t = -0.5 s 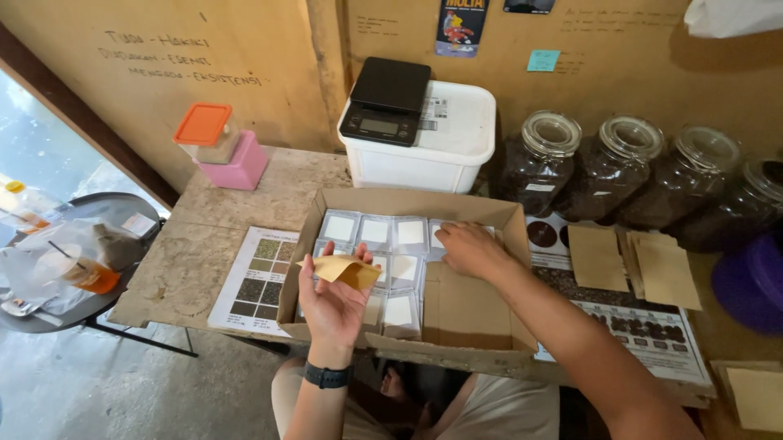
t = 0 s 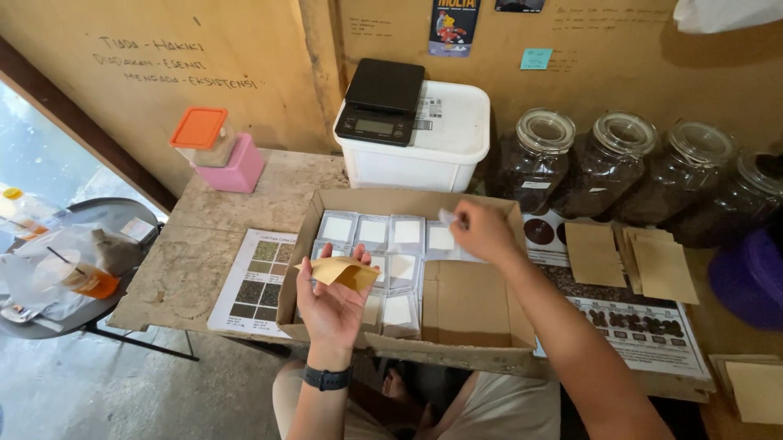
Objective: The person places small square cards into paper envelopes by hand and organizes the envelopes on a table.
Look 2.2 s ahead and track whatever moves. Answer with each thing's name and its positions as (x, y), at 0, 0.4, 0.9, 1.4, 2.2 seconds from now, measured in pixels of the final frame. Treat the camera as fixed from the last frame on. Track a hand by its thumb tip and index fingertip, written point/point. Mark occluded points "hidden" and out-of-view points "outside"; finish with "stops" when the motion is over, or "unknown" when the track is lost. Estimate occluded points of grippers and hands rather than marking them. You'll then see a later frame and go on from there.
small white square card: (448, 219) (449, 225) (403, 270) (368, 289) (361, 288)
right hand: (454, 227)/(459, 223) (453, 222)/(450, 208) (399, 276)/(407, 267) (391, 294)/(383, 293) (386, 293)/(371, 288)

